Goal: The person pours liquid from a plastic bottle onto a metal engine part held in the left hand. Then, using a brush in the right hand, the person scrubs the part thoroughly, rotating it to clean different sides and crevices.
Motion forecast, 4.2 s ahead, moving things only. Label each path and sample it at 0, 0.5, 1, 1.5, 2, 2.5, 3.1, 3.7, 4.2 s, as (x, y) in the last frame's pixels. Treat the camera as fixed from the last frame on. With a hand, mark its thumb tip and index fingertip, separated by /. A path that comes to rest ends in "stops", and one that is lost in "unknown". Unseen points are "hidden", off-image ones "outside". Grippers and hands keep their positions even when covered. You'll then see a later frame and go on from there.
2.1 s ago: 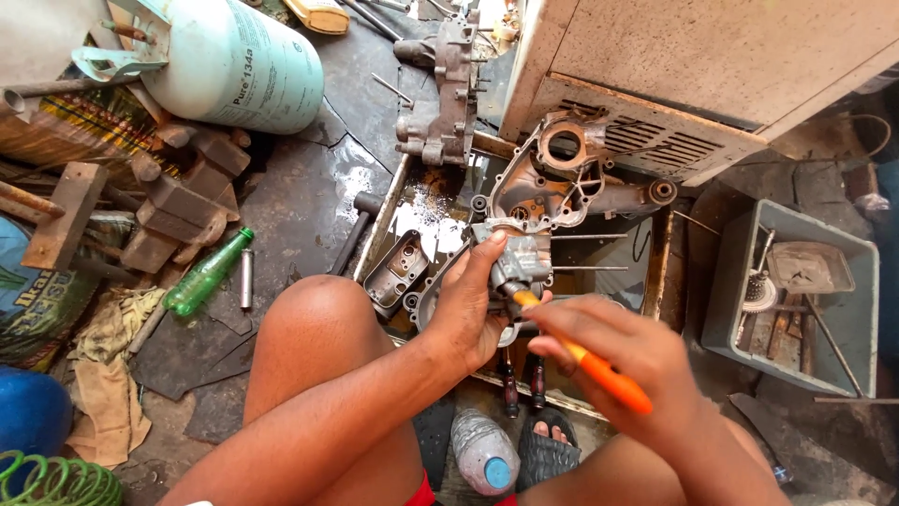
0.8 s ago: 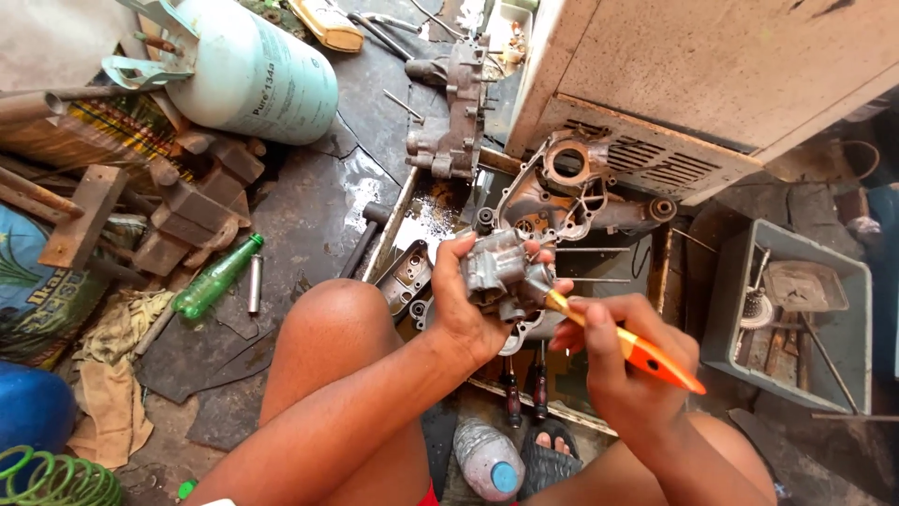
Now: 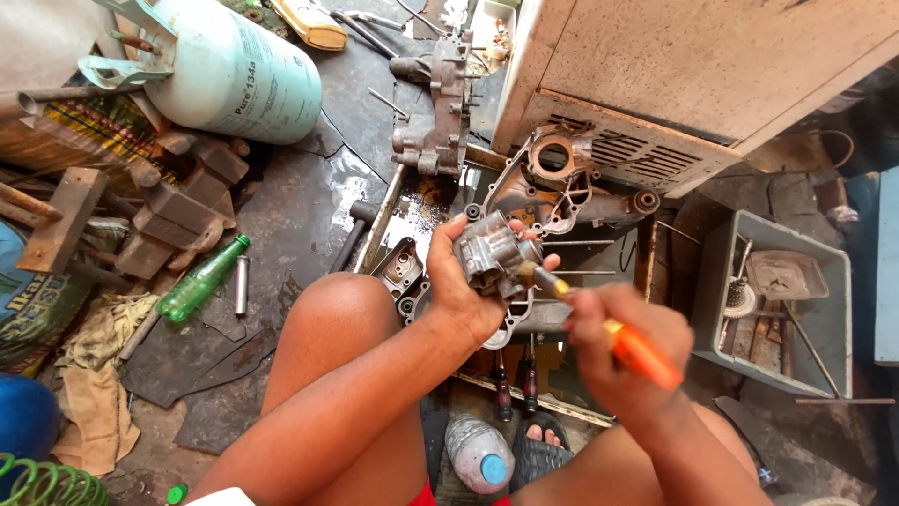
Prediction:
small grey metal cylinder head: (492, 253) (491, 255) (495, 256) (498, 254) (507, 254) (503, 246) (503, 232) (491, 220) (477, 231)
orange-handled paintbrush: (597, 318) (584, 322) (599, 323) (564, 335) (566, 374) (583, 361) (578, 345) (548, 335) (536, 346)
left hand: (465, 214)/(511, 218) (468, 214)/(504, 220) (472, 217)/(511, 223) (464, 212)/(511, 220) (435, 211)/(518, 207) (430, 202)/(496, 182) (453, 209)/(492, 202) (438, 202)/(493, 213) (431, 208)/(497, 229)
right hand: (585, 300)/(573, 309) (562, 300)/(558, 319) (564, 296)/(547, 310) (535, 316)/(529, 331) (550, 363)/(541, 361) (565, 354)/(557, 349) (565, 340)/(557, 325) (523, 328)/(521, 319) (517, 350)/(507, 337)

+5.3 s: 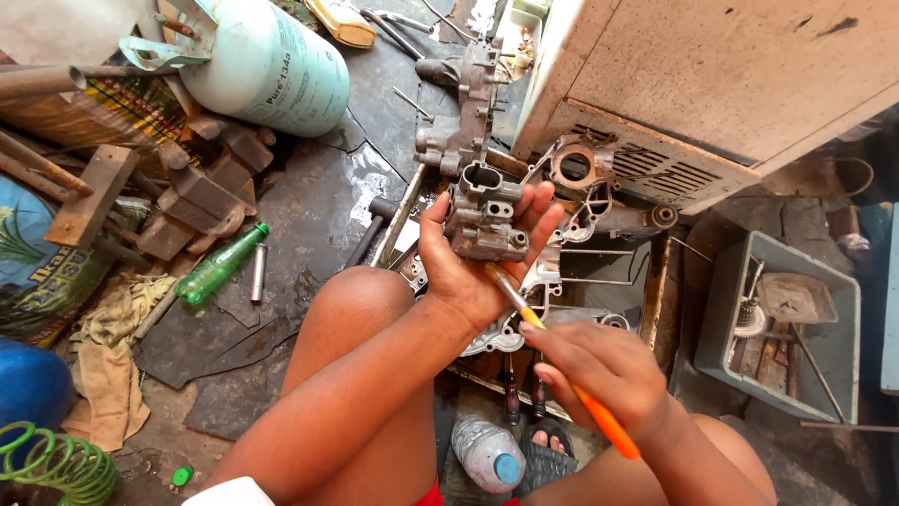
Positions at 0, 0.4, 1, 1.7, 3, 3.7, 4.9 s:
small grey metal cylinder head: (486, 215) (502, 227) (528, 255) (534, 255) (547, 238) (552, 243) (555, 277)
orange-handled paintbrush: (558, 358) (628, 311) (676, 358) (586, 368) (657, 362) (592, 379) (724, 314)
left hand: (446, 193)/(524, 187) (463, 190)/(554, 177) (488, 204)/(543, 208) (496, 214)/(524, 218) (581, 281)/(536, 210) (553, 276)/(541, 219) (589, 318)/(568, 239)
right hand: (544, 368)/(530, 334) (630, 320)/(610, 283) (681, 349)/(647, 329) (565, 364)/(555, 354) (649, 364)/(629, 344) (575, 362)/(566, 357) (741, 288)/(703, 296)

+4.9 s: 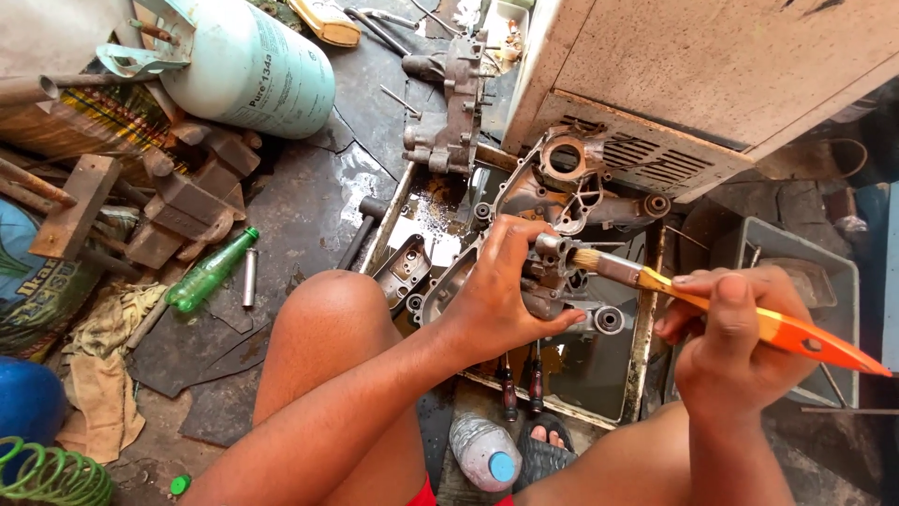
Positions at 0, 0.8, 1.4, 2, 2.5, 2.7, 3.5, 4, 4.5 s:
small grey metal cylinder head: (545, 274) (546, 261) (543, 262) (546, 265) (546, 267) (545, 268) (537, 261) (537, 263) (509, 249)
orange-handled paintbrush: (716, 308) (706, 300) (711, 304) (711, 298) (706, 290) (728, 289) (705, 281) (697, 282) (552, 341)
left hand: (580, 314)/(556, 235) (580, 303)/(538, 224) (580, 303)/(538, 224) (583, 308)/(542, 223) (584, 312)/(542, 230) (584, 315)/(542, 234) (576, 304)/(521, 220) (579, 311)/(525, 221) (553, 295)/(515, 234)
right hand: (732, 280)/(695, 289) (713, 271)/(676, 286) (720, 275)/(679, 292) (725, 264)/(680, 289) (712, 265)/(676, 276) (747, 252)/(699, 278) (705, 250)/(671, 271) (707, 251)/(668, 267) (521, 342)/(534, 323)

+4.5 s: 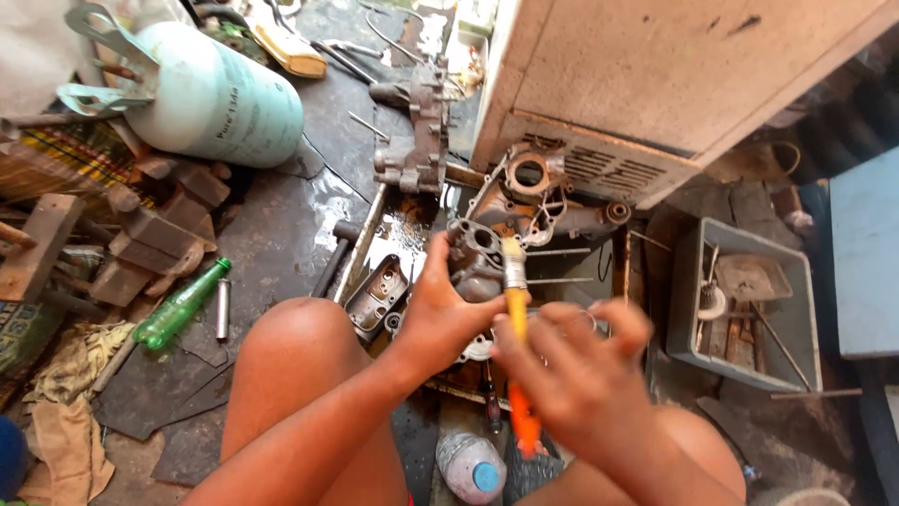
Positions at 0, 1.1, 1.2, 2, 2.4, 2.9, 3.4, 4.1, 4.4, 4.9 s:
small grey metal cylinder head: (476, 260) (465, 289) (463, 292) (470, 285) (458, 281) (456, 275) (440, 264) (457, 275) (461, 278) (462, 281)
orange-handled paintbrush: (520, 344) (590, 344) (571, 361) (613, 334) (584, 336) (601, 328) (541, 383) (546, 341) (548, 338) (534, 345)
left hand: (520, 300)/(481, 245) (439, 244)/(478, 274) (438, 245)/(472, 268) (438, 251)/(487, 246) (427, 247)/(489, 242) (424, 245)/(485, 246) (412, 233)/(454, 228) (428, 244)/(477, 243) (433, 246)/(481, 246) (435, 248)/(481, 250)
right hand: (491, 347)/(502, 328) (576, 344)/(548, 320) (556, 361)/(534, 339) (609, 317)/(576, 313) (572, 326)/(543, 320) (595, 307)/(560, 317) (506, 371)/(492, 357) (532, 330)/(510, 329) (532, 324)/(512, 323) (510, 331)/(493, 321)

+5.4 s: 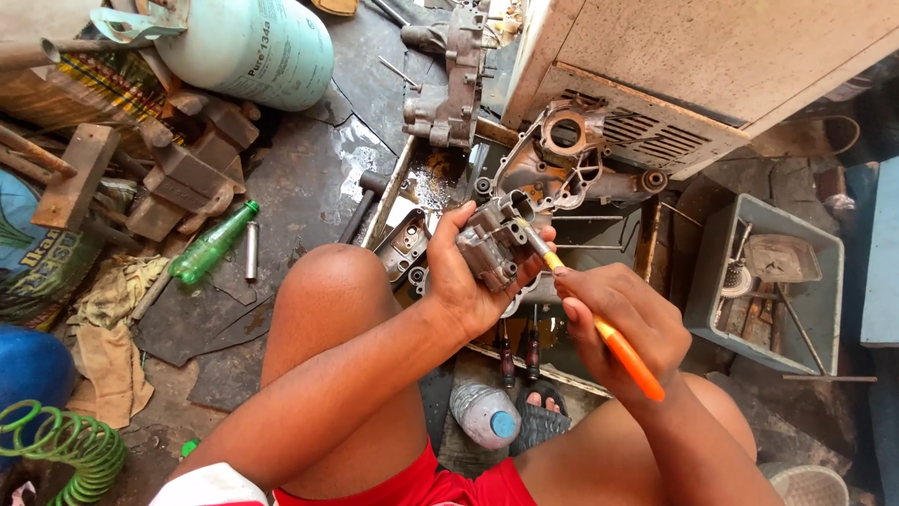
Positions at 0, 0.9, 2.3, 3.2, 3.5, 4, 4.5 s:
small grey metal cylinder head: (499, 242) (513, 247) (517, 263) (522, 263) (527, 269) (533, 276) (538, 289)
orange-handled paintbrush: (583, 302) (618, 309) (646, 325) (690, 328) (663, 297) (670, 303) (677, 300)
left hand: (473, 202)/(518, 212) (498, 208)/(532, 217) (514, 219)/(519, 238) (514, 221)/(539, 240) (518, 225)/(531, 252) (519, 226)/(543, 229) (536, 240)/(536, 226)
right hand: (568, 295)/(553, 281) (592, 287)/(570, 288) (642, 321)/(611, 312) (712, 333)/(667, 300) (661, 289)/(623, 277) (667, 286)/(637, 284) (679, 283)/(637, 277)

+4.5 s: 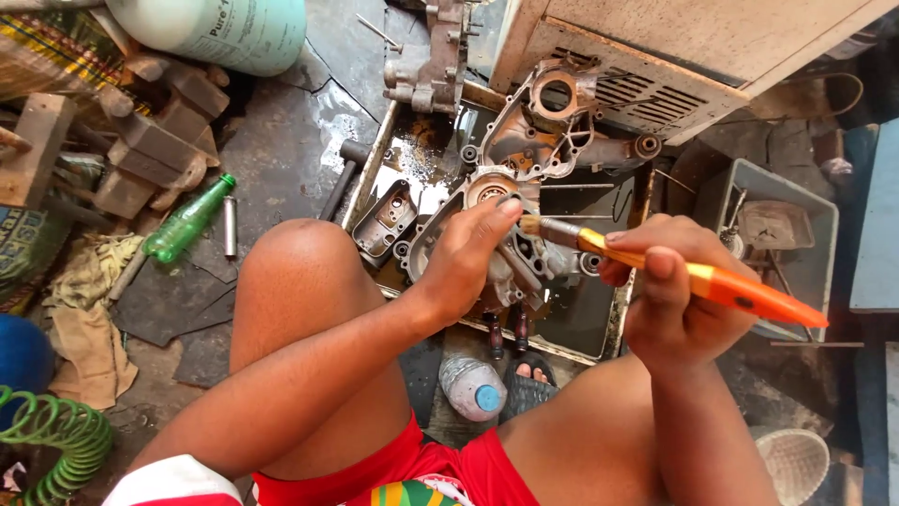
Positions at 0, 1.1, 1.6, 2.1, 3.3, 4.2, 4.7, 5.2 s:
small grey metal cylinder head: (518, 260) (528, 287) (528, 290) (526, 287) (521, 276) (510, 265) stops
orange-handled paintbrush: (660, 268) (671, 240) (670, 245) (674, 241) (661, 222) (649, 252) (614, 296) (621, 279)
left hand: (514, 207)/(517, 192) (534, 230)/(532, 268) (534, 232)/(504, 265) (534, 232)/(549, 247) (517, 215)/(527, 206) (500, 192)/(517, 198) (500, 197)/(525, 238) (506, 197)/(529, 230)
right hand: (662, 251)/(619, 245) (670, 217)/(621, 234) (664, 218)/(618, 242) (675, 213)/(626, 239) (666, 194)/(621, 212) (640, 240)/(600, 255) (591, 282)/(571, 294) (598, 267)/(577, 275)

